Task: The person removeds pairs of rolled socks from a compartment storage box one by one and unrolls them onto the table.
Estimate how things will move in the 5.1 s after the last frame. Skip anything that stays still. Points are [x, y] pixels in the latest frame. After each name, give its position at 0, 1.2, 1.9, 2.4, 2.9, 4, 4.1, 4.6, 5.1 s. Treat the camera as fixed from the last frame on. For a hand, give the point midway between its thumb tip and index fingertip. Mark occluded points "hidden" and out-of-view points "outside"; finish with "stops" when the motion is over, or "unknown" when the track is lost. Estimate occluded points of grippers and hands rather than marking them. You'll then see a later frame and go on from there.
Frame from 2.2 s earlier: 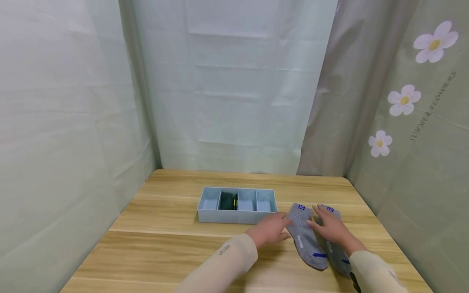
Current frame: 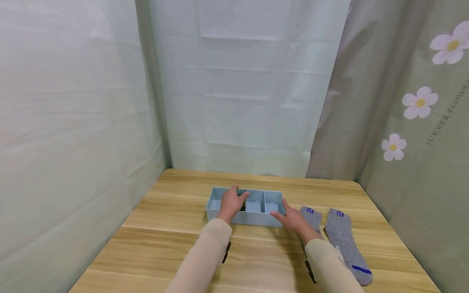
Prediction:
dark green pair of socks: [243, 206] [240, 196] [240, 195] [240, 195] [241, 195] [241, 196] [241, 193] [241, 192] [239, 189]
left hand: [236, 190] [235, 200] [233, 204] [233, 205] [233, 207] [236, 195] [237, 195] [235, 189] [233, 184]

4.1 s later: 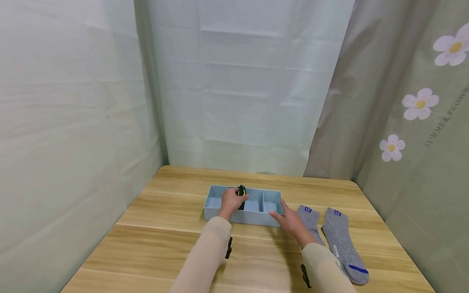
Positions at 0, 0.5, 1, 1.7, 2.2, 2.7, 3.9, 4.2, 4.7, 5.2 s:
dark green pair of socks: [241, 194] [241, 193] [239, 191] [258, 185] [259, 190] [254, 191] [234, 205] [229, 212] [207, 223] [192, 228]
left hand: [235, 194] [233, 187] [231, 182] [252, 177] [253, 190] [244, 186] [225, 197] [218, 204] [198, 215] [182, 221]
right hand: [269, 205] [269, 204] [269, 203] [267, 177] [255, 185] [253, 186] [231, 198] [225, 207] [209, 221] [197, 233]

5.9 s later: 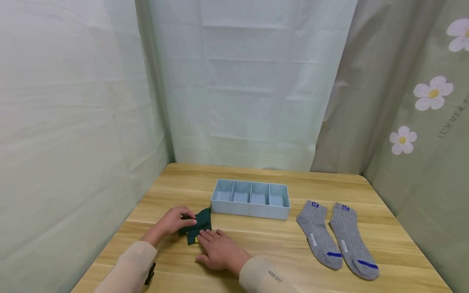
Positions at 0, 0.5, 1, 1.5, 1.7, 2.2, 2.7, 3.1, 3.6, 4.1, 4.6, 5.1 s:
dark green pair of socks: [199, 224] [196, 223] [197, 222] [197, 221] [197, 220] [196, 218] [197, 217] stops
left hand: [187, 221] [184, 220] [182, 213] [183, 210] [181, 207] [179, 205] [180, 202] [175, 196] [172, 192] [173, 192] [175, 197] [173, 199]

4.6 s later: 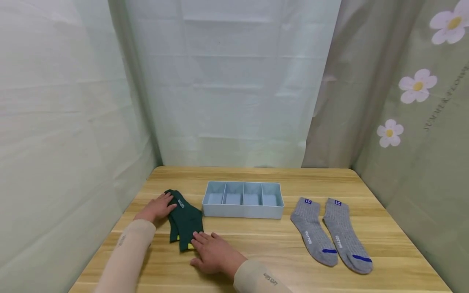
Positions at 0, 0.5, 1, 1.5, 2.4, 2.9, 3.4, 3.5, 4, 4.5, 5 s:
dark green pair of socks: [186, 218] [187, 219] [184, 219] [180, 221] [178, 221] [172, 218] [174, 220] [173, 220] [166, 223] [169, 223] [180, 217]
left hand: [165, 202] [163, 205] [163, 206] [153, 211] [140, 220] [135, 231] [152, 226] [152, 228] [151, 228] [160, 227] [171, 221]
right hand: [182, 254] [184, 251] [177, 250] [179, 248] [165, 254] [176, 240] [175, 241] [174, 242] [179, 234] [181, 235] [171, 243]

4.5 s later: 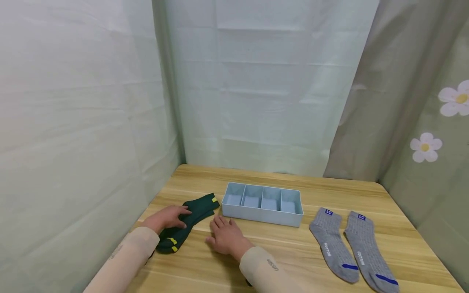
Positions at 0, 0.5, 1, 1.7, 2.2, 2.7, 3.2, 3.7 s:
dark green pair of socks: [189, 219] [200, 214] [204, 217] [201, 220] [202, 219] [201, 219] [198, 218] hidden
left hand: [180, 222] [191, 217] [195, 211] [184, 206] [180, 210] [179, 207] [175, 205] unknown
right hand: [200, 231] [189, 238] [187, 249] [198, 243] [200, 246] stops

